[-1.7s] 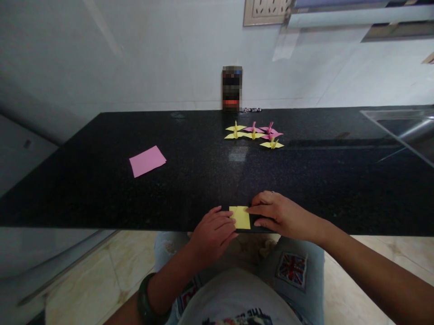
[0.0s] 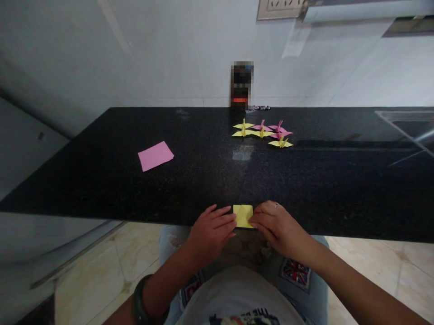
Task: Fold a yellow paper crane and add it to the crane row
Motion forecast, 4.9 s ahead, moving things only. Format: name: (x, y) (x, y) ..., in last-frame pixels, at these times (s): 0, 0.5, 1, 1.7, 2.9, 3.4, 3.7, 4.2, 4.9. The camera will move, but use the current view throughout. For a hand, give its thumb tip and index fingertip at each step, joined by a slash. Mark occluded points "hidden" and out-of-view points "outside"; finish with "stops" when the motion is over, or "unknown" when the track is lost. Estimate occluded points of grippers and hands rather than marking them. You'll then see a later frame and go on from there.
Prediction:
left hand: (234, 233)/(240, 225) (236, 229)/(239, 226) (238, 223)/(240, 224) (234, 232)/(240, 226) (231, 231)/(239, 226) (234, 233)/(243, 226) (234, 234)/(241, 227) (240, 232)/(246, 221) (238, 233)/(246, 223)
right hand: (255, 225)/(250, 226) (250, 216)/(250, 220) (249, 213)/(250, 218) (248, 211)/(250, 216) (247, 208)/(249, 213) (246, 208)/(250, 213) (247, 208)/(250, 213) (246, 209)/(250, 213) (247, 205)/(256, 211)

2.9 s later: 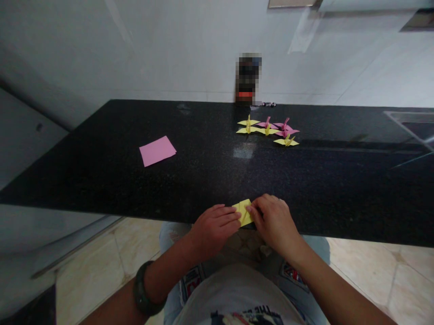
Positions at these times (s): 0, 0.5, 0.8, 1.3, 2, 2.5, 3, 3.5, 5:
folded yellow origami paper: (243, 212) (243, 212) (243, 212) (243, 211) (244, 211) (246, 211) (249, 219) (255, 213) (255, 215)
left hand: (235, 230)/(243, 225) (238, 232)/(247, 225) (237, 233)/(245, 226) (243, 231)/(250, 220) (242, 232)/(250, 222) (241, 233)/(250, 222) (235, 237)/(248, 227) (241, 241)/(246, 224) (243, 237)/(250, 224)
right hand: (252, 207)/(253, 212) (250, 207)/(254, 212) (251, 207)/(254, 212) (250, 207)/(254, 212) (251, 204)/(260, 210) (253, 200)/(249, 194) (256, 214)/(250, 209) (274, 216)/(264, 218) (268, 223)/(262, 223)

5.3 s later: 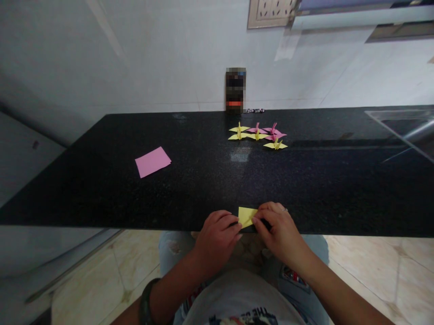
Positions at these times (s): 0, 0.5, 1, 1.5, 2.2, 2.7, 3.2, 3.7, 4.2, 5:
left hand: (240, 235)/(246, 228) (242, 224)/(243, 227) (241, 228)/(242, 229) (246, 238)/(252, 220) (239, 239)/(244, 224) (240, 236)/(244, 225) (240, 237)/(250, 224) (241, 240)/(245, 228) (246, 239)/(248, 225) (245, 240)/(248, 226)
right hand: (257, 219)/(256, 223) (256, 217)/(256, 220) (255, 218)/(256, 220) (255, 216)/(256, 220) (255, 216)/(256, 220) (256, 215)/(257, 220) (256, 215)/(256, 220) (256, 215)/(257, 220) (262, 216)/(258, 215) (260, 231)/(254, 215)

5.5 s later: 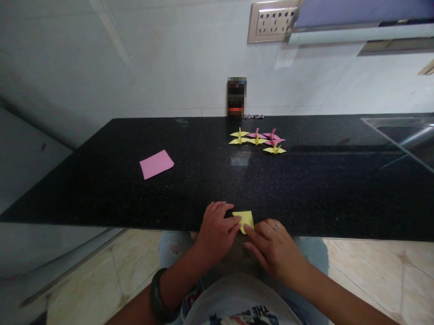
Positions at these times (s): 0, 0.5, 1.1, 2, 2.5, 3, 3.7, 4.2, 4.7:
left hand: (238, 224)/(243, 219) (238, 224)/(242, 222) (237, 223)/(239, 216) (236, 223)/(238, 214) (237, 223)/(237, 214) (236, 223)/(237, 214) (237, 225)/(243, 214) (239, 227)/(240, 213) (239, 228)/(239, 211)
right hand: (250, 244)/(243, 228) (254, 222)/(257, 225) (249, 225)/(243, 218) (248, 229)/(240, 224) (253, 234)/(239, 223) stops

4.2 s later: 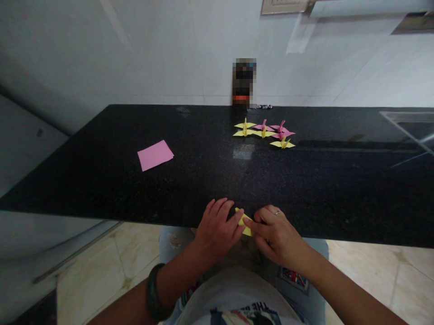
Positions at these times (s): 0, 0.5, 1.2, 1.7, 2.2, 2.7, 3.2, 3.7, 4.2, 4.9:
folded yellow origami paper: (245, 224) (245, 223) (246, 224) (245, 223) (248, 225) (252, 214) (254, 220) (258, 226) (258, 231) (258, 235)
left hand: (242, 226)/(243, 211) (242, 227)/(242, 209) (244, 225)/(244, 209) (244, 222)/(243, 209) (245, 223)/(243, 208) (240, 225)/(240, 203) (254, 223)/(253, 224) (255, 228)/(252, 219) (254, 226)/(256, 235) (252, 229)/(259, 239)
right hand: (256, 232)/(242, 221) (257, 232)/(242, 221) (259, 242)/(249, 227) (251, 233)/(245, 216) (265, 239)/(260, 226) (268, 223)/(261, 222) (261, 223)/(261, 227) (263, 223)/(261, 227) (264, 218)/(259, 218) (266, 227)/(261, 236)

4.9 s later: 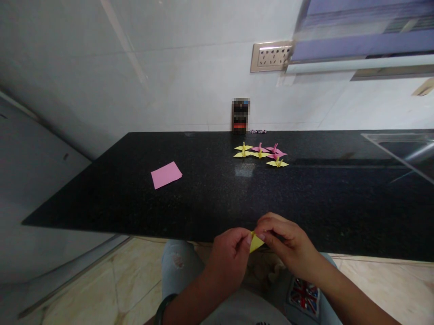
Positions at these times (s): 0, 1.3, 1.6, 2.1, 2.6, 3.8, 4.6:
folded yellow origami paper: (256, 242) (260, 247) (255, 237) (252, 237) (250, 235) (253, 229) (254, 232)
left hand: (251, 236)/(257, 247) (256, 244)/(261, 257) (250, 232)/(253, 240) (251, 234)/(252, 236) (248, 232)/(251, 233) (252, 234)/(257, 235) (248, 235)/(249, 231)
right hand: (261, 233)/(258, 242) (259, 240)/(259, 245) (266, 223)/(259, 221) (256, 236)/(262, 242) (258, 236)/(260, 241) (260, 227)/(259, 225) (260, 234)/(258, 235)

